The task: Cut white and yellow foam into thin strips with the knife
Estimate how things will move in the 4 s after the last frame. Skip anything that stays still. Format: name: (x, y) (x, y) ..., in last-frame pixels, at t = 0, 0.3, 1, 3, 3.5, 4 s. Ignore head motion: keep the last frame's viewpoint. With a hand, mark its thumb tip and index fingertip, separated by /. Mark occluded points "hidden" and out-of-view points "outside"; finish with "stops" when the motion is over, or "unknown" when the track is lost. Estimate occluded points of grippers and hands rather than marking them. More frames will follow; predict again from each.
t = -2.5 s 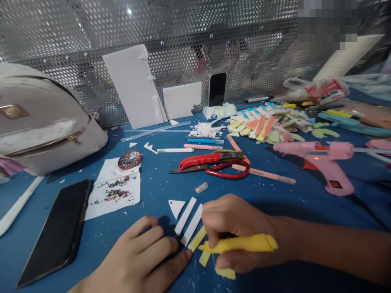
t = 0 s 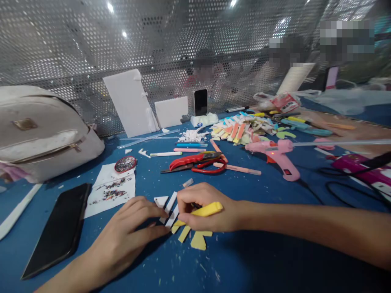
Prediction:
yellow marker: (202, 212) (200, 220) (201, 222) (204, 181) (204, 185) (206, 182)
white and yellow foam fishbone: (179, 223) (175, 224) (175, 226) (183, 218) stops
left hand: (155, 232)/(170, 229) (157, 235)/(173, 232) (161, 240)/(174, 236) unknown
right hand: (179, 218)/(187, 218) (176, 233)/(188, 228) (176, 236)/(188, 231) (191, 170)/(195, 184) (185, 181)/(177, 186) (181, 178)/(187, 186)

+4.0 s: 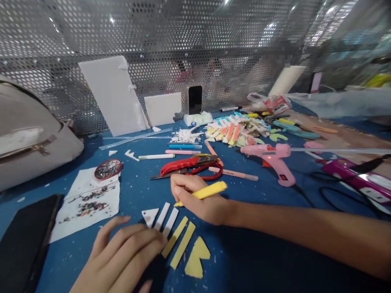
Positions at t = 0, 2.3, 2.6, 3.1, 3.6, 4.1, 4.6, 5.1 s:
yellow marker: (202, 194) (189, 187) stops
left hand: (146, 278)/(158, 247) (158, 249)/(171, 232) (159, 264)/(171, 232) (158, 250)/(171, 231) stops
right hand: (173, 188)/(181, 199) (167, 190)/(186, 193) (167, 191)/(186, 193) (166, 190)/(185, 192) (166, 190)/(185, 193) (166, 192)/(184, 193) stops

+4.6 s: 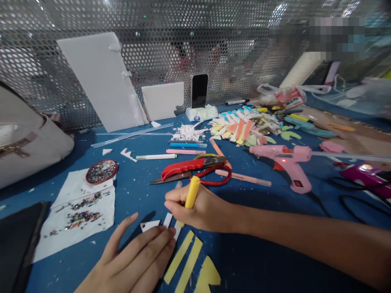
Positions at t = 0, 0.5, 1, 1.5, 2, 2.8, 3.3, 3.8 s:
left hand: (160, 272)/(175, 248) (161, 274)/(174, 247) (159, 273)/(174, 247) (162, 275)/(175, 246) (160, 274)/(175, 248) (161, 274)/(176, 246) (165, 280)/(177, 245) (163, 275)/(176, 247)

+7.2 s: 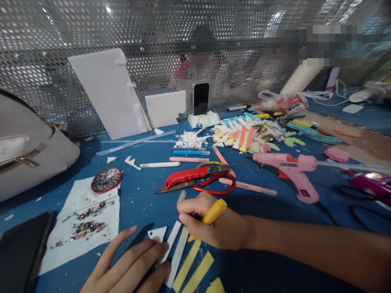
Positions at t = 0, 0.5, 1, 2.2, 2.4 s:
right hand: (181, 219)/(202, 223) (179, 214)/(202, 220) (174, 214)/(193, 222) (174, 217)/(195, 222) (175, 217)/(199, 222)

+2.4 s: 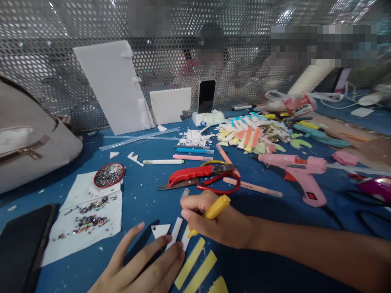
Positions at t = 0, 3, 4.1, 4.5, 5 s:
right hand: (180, 215)/(204, 221) (176, 209)/(202, 218) stops

